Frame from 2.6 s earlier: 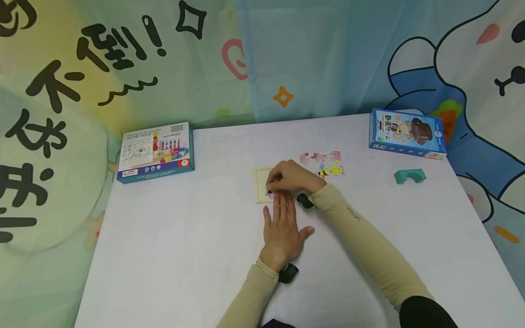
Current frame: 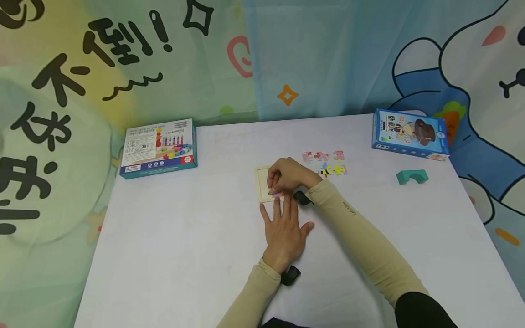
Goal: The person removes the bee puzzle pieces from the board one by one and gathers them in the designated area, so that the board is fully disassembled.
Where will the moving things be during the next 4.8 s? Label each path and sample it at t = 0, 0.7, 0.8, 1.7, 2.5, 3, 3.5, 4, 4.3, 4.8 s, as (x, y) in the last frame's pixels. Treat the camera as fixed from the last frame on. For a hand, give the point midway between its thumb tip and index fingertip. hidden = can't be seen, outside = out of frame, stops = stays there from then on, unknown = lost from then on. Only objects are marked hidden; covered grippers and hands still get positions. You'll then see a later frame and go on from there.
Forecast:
pink puzzle piece with black bee markings: (277, 192) (277, 187) (279, 184) (330, 174) (337, 184) stops
right hand: (277, 189) (277, 183) (279, 180) (329, 175) (338, 184) (340, 184) (342, 185) (340, 182) (324, 178) (292, 183)

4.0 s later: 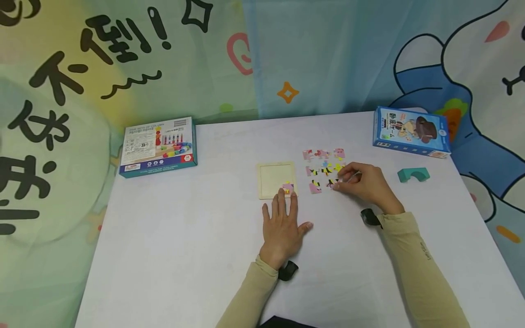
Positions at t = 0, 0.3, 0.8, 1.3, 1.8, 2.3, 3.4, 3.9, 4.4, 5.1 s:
pink and yellow corner puzzle piece: (288, 189) (288, 189) (288, 190) (287, 189) (288, 188) (287, 188) (333, 168) (353, 175) (356, 184) (353, 184)
right hand: (341, 181) (325, 176) (292, 181) (289, 187) (290, 188) (290, 187) (333, 170) (355, 174) (362, 183) (360, 184)

